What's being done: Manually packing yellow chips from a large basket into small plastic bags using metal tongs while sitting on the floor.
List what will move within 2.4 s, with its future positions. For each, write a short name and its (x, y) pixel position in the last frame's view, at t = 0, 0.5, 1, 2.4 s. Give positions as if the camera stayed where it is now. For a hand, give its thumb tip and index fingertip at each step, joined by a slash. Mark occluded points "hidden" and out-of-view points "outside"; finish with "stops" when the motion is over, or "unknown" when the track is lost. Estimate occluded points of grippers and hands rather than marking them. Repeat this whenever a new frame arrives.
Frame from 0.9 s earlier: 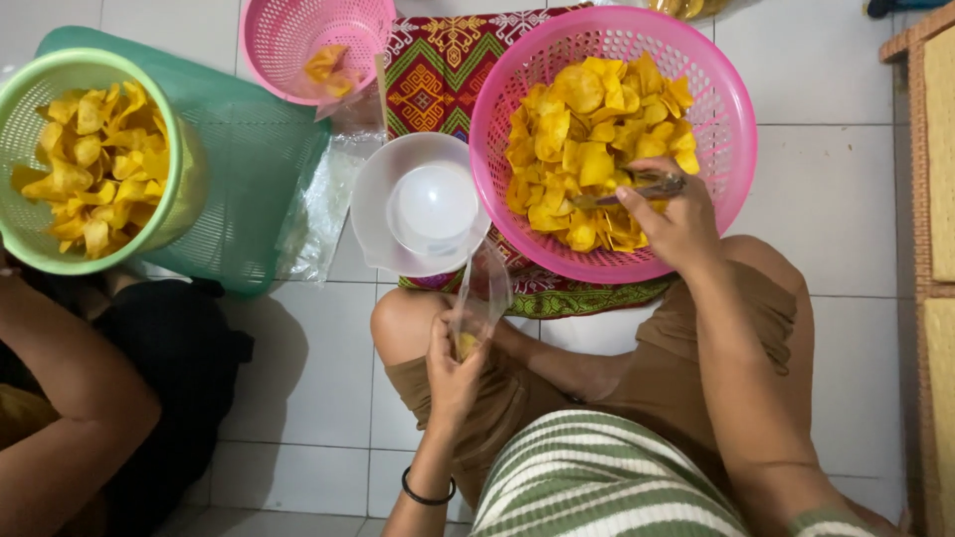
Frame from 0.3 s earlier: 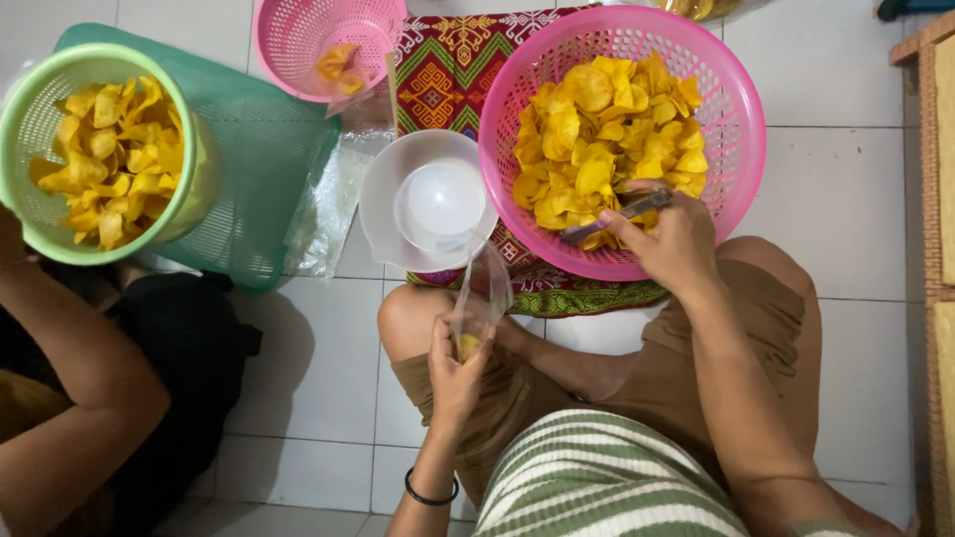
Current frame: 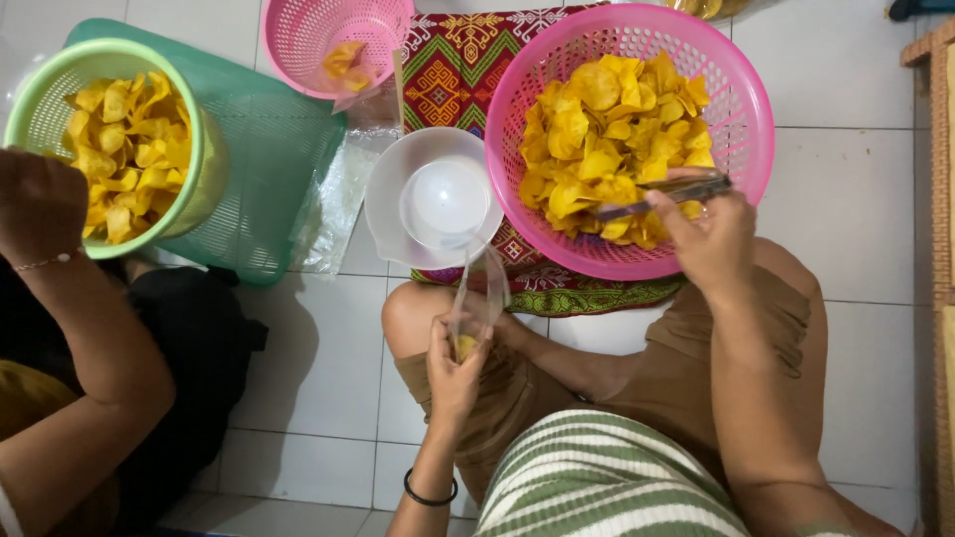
metal tongs: (666, 195) (719, 176) (657, 206) (722, 188)
right hand: (647, 199)/(664, 179) (713, 182)/(754, 143) (637, 223)/(668, 166) (699, 192)/(717, 169)

